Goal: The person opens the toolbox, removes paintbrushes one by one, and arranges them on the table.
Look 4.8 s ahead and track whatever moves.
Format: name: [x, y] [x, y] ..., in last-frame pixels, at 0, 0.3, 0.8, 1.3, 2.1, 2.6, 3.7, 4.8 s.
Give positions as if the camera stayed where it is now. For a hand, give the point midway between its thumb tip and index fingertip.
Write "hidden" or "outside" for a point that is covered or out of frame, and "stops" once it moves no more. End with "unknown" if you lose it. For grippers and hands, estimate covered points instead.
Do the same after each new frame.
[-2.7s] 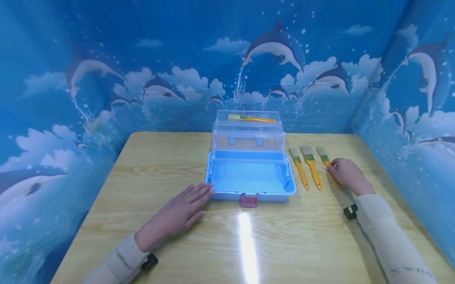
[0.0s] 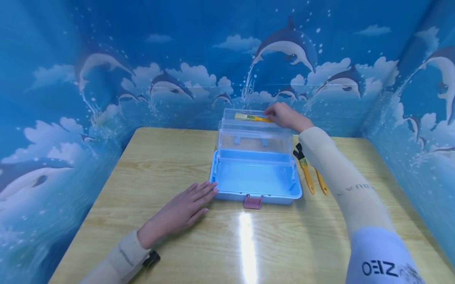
narrow paintbrush with orange handle: [258, 118] [258, 119] [256, 119] [255, 118] [258, 113] [259, 112] [263, 117] [271, 120]
right hand: [265, 115] [262, 118] [259, 120] [259, 119] [259, 115] [261, 115] [265, 120] [274, 122]

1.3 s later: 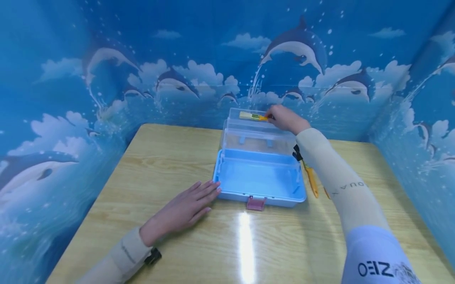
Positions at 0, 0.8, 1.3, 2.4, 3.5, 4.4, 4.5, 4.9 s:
narrow paintbrush with orange handle: [262, 118] [265, 114] [265, 113] [270, 118] [278, 121] [290, 122] [293, 122] [298, 127]
right hand: [265, 119] [265, 116] [267, 116] [272, 120] [281, 123] [293, 125] [295, 126] [301, 129]

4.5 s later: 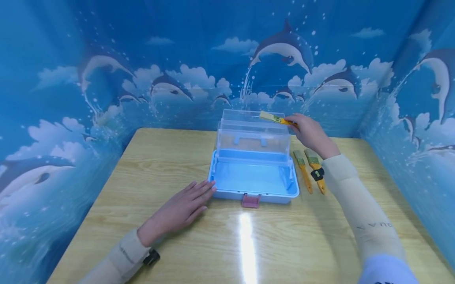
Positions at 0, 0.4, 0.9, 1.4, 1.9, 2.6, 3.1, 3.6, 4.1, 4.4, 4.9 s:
narrow paintbrush with orange handle: [282, 121] [288, 124] [294, 128] [299, 131] [302, 136] [311, 141] [318, 145] [326, 149] [332, 154] [336, 156] [342, 160]
right hand: [286, 124] [292, 127] [296, 131] [303, 134] [305, 139] [315, 144] [322, 148] [328, 152] [334, 157] [337, 158] [342, 163]

